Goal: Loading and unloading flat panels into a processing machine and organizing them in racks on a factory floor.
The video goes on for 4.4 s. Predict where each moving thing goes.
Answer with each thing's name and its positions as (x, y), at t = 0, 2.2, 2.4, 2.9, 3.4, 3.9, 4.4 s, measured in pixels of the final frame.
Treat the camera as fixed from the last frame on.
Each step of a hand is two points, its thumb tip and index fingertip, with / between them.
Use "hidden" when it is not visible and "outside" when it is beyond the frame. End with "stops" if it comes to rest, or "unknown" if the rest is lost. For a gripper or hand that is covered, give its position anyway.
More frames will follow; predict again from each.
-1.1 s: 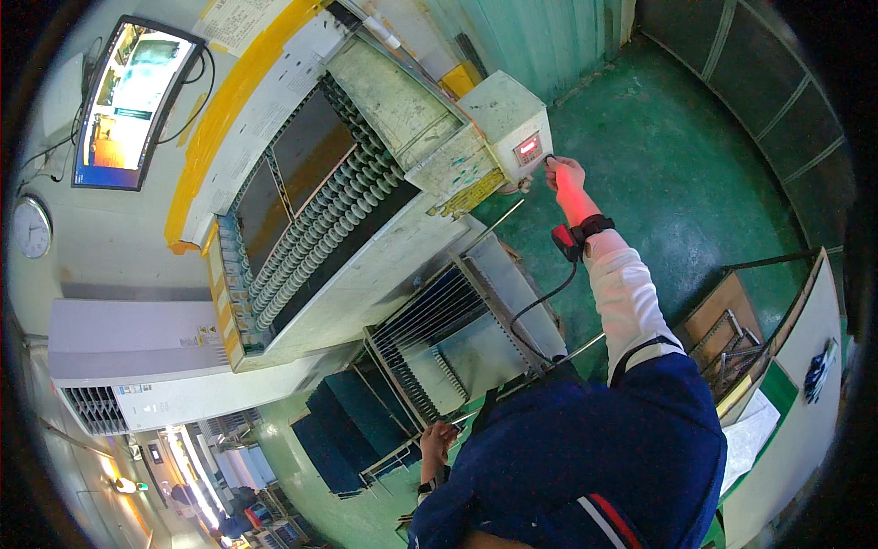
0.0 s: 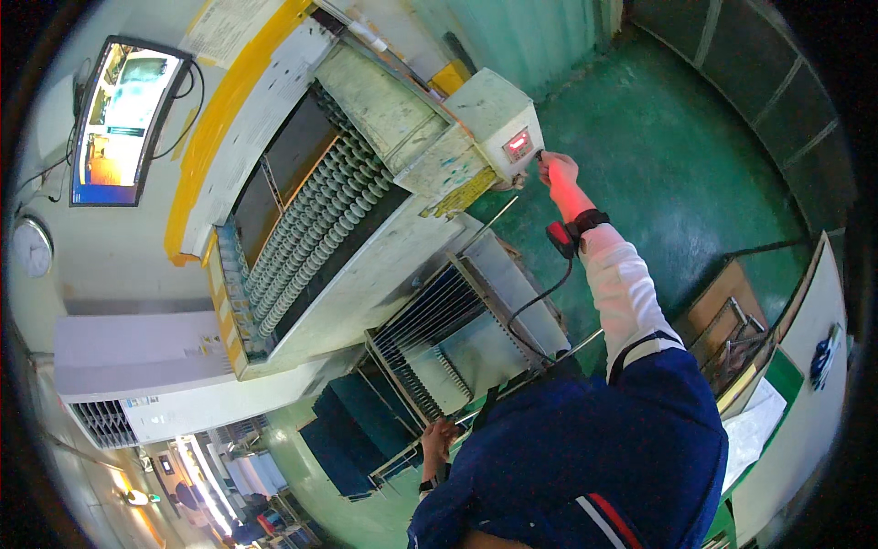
black copper-edged panel: hidden hidden hidden hidden hidden (420, 372) (297, 413)
left hand: (440, 419)/(445, 421) (443, 417)/(447, 420) (455, 425)/(452, 422) (455, 421)/(460, 421) (455, 422)/(461, 421) (413, 397)/(424, 393) (340, 405)/(350, 389)
right hand: (542, 152)/(544, 155) (543, 154)/(542, 158) (540, 162)/(538, 166) (459, 334)/(455, 323) (466, 331)/(459, 326) (456, 332)/(453, 331) (341, 369)/(335, 372)

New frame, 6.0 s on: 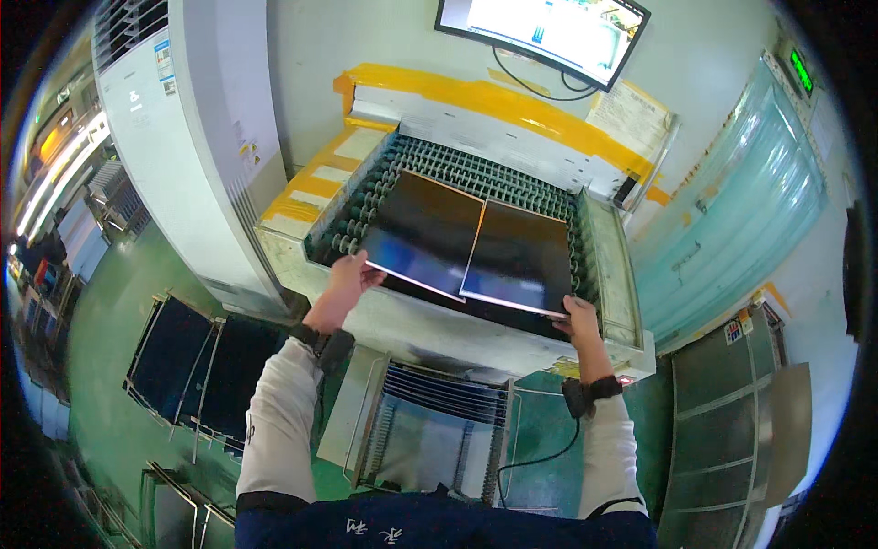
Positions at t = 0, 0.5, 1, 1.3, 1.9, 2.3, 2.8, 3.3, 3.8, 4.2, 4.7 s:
black copper-edged panel: (424, 233) (424, 218) (432, 197) (434, 197) (425, 202) stops
black copper-edged panel: (519, 257) (521, 238) (519, 222) (520, 222) (501, 229) stops
black copper-edged panel: hidden hidden hidden hidden hidden hidden hidden (418, 409) (435, 373) (402, 253) (426, 329)
left hand: (364, 253)/(372, 262) (412, 269)/(405, 251) (430, 248)/(423, 226) (433, 253)/(427, 231) (380, 426)/(381, 418) (454, 514)/(471, 494) (465, 522)/(485, 511) (436, 533)/(448, 526) (443, 526)/(460, 523) (386, 470)/(401, 475) (338, 338)/(366, 341)
right hand: (563, 299)/(559, 300) (515, 302)/(526, 280) (515, 282)/(525, 264) (515, 281)/(525, 264) (462, 416)/(460, 407) (460, 424)/(460, 408) (452, 419)/(455, 408) (458, 411)/(458, 410) (502, 364)/(507, 360) (524, 276)/(515, 265) (496, 342)/(484, 328)

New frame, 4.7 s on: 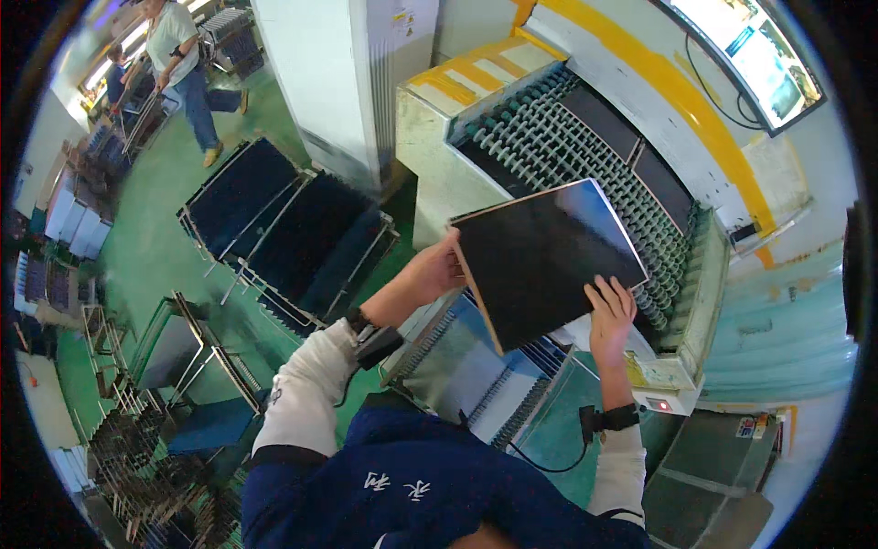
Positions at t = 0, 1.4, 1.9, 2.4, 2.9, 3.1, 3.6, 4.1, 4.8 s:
black copper-edged panel: (546, 264) (580, 187) (574, 158) (579, 144) stops
black copper-edged panel: (551, 266) (650, 267) (647, 242) (660, 226) (647, 217) stops
black copper-edged panel: hidden hidden hidden hidden hidden hidden hidden (497, 324) (541, 310)
left hand: (450, 233)/(475, 248) (502, 176)/(506, 184) (511, 157)/(516, 162) (515, 206)/(514, 211) (440, 321)/(439, 324) (418, 344)/(419, 346) (419, 338)/(420, 344) (425, 335)/(419, 336) (451, 273)/(481, 309)
right hand: (598, 310)/(594, 290) (663, 335)/(661, 331) (662, 305)/(668, 302) (628, 282)/(643, 269) (568, 318)/(571, 305) (519, 351)/(523, 338) (515, 353)/(521, 338) (514, 338)/(519, 331) (601, 344)/(599, 329)

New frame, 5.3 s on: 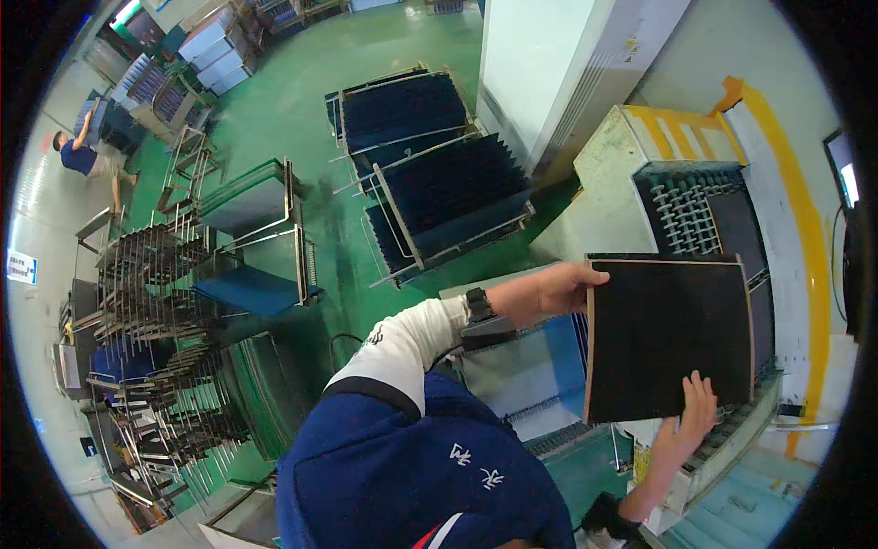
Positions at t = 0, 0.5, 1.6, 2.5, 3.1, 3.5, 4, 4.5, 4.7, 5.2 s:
black copper-edged panel: (667, 338) (665, 328) (712, 270) (721, 266) (724, 259) stops
black copper-edged panel: (672, 335) (692, 314) (744, 369) (746, 368) (751, 360) stops
black copper-edged panel: hidden hidden hidden hidden hidden hidden (564, 351) (608, 365) (622, 373) (647, 359)
left hand: (605, 276)/(614, 280) (607, 297)/(601, 308) (634, 226)/(640, 237) (645, 228)/(638, 231) (536, 294)/(531, 296) (482, 324)/(478, 326) (492, 325)/(489, 329) (562, 298)/(563, 332) (582, 295)/(586, 323) (580, 278)/(594, 283)
right hand: (677, 417)/(690, 381) (618, 411)/(608, 410) (671, 444)/(665, 444) (671, 438)/(665, 437) (615, 397)/(610, 396) (573, 379)/(585, 372) (580, 378)/(583, 380) (645, 406)/(648, 403) (660, 443)/(665, 431) (653, 436)/(664, 418)

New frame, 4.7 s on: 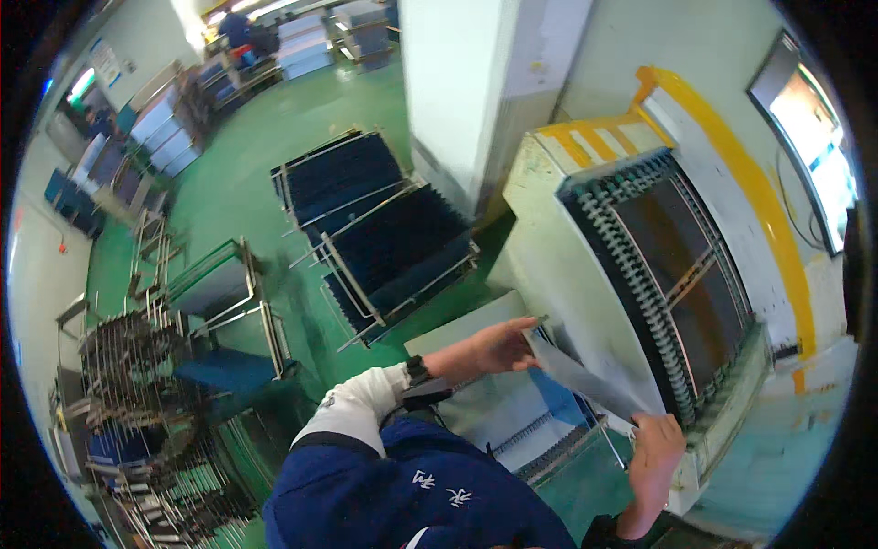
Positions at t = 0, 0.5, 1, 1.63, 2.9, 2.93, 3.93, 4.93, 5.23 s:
black copper-edged panel: (583, 379) (671, 363) (642, 338) (691, 307) (722, 270) (722, 269) (678, 243) (655, 240) (655, 240)
black copper-edged panel: hidden (654, 365) (663, 343) (764, 355) (768, 326) (768, 325) (704, 337) (704, 330) (704, 330)
left hand: (529, 317)/(540, 342) (518, 302)/(535, 304) (516, 327)/(522, 328) (527, 295)/(539, 292) (556, 256)/(560, 250) (557, 255)/(560, 249) (580, 248)/(580, 252) (465, 358)/(463, 363) (471, 355)/(469, 359)
right hand: (639, 432)/(641, 419) (630, 428)/(635, 408) (574, 418)/(570, 422) (628, 443)/(627, 434) (655, 433)/(652, 427) (656, 432)/(653, 426) (662, 435)/(658, 425) (563, 386)/(569, 382) (578, 385)/(584, 382)

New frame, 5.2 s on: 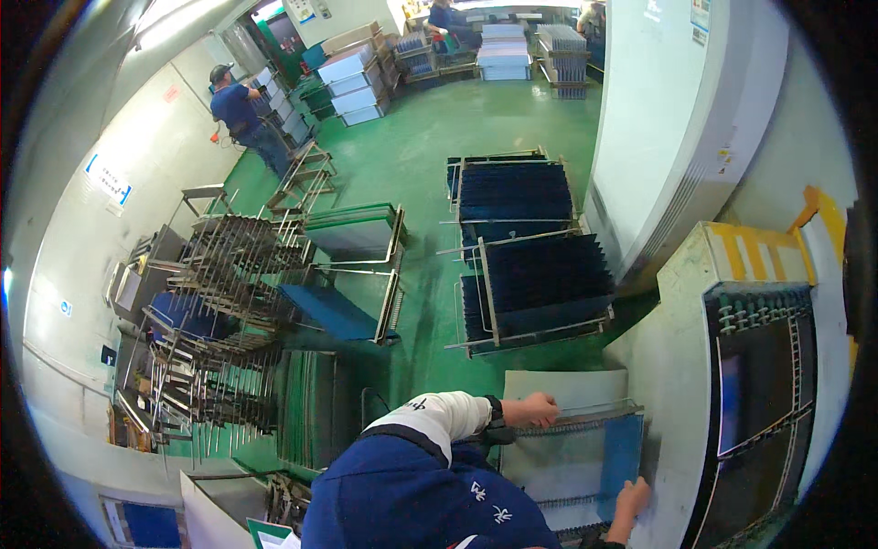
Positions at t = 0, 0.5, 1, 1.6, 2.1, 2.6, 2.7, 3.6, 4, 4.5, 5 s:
black copper-edged panel: (620, 460) (636, 472) (622, 456) (659, 434) (665, 443) (695, 412) (698, 418) (732, 409) (737, 405) (736, 404) (726, 414)
black copper-edged panel: hidden hidden (628, 458) (662, 438) (668, 449) (679, 504) (684, 513) (706, 515) (713, 511) (712, 508) (724, 500)
left hand: (559, 411)/(555, 414) (632, 407)/(621, 441) (593, 374)/(604, 384) (613, 396)/(619, 404) (618, 394)/(627, 407) (625, 376)/(640, 386) (630, 374)/(645, 385) (668, 359)/(681, 369) (678, 358)/(690, 365) (679, 358)/(688, 365) (597, 399)/(593, 406)
right hand: (627, 487)/(634, 487) (653, 536)/(662, 517) (624, 530)/(634, 505) (616, 513)/(609, 517) (621, 522)/(617, 522) outside outside outside outside outside outside/(615, 545)

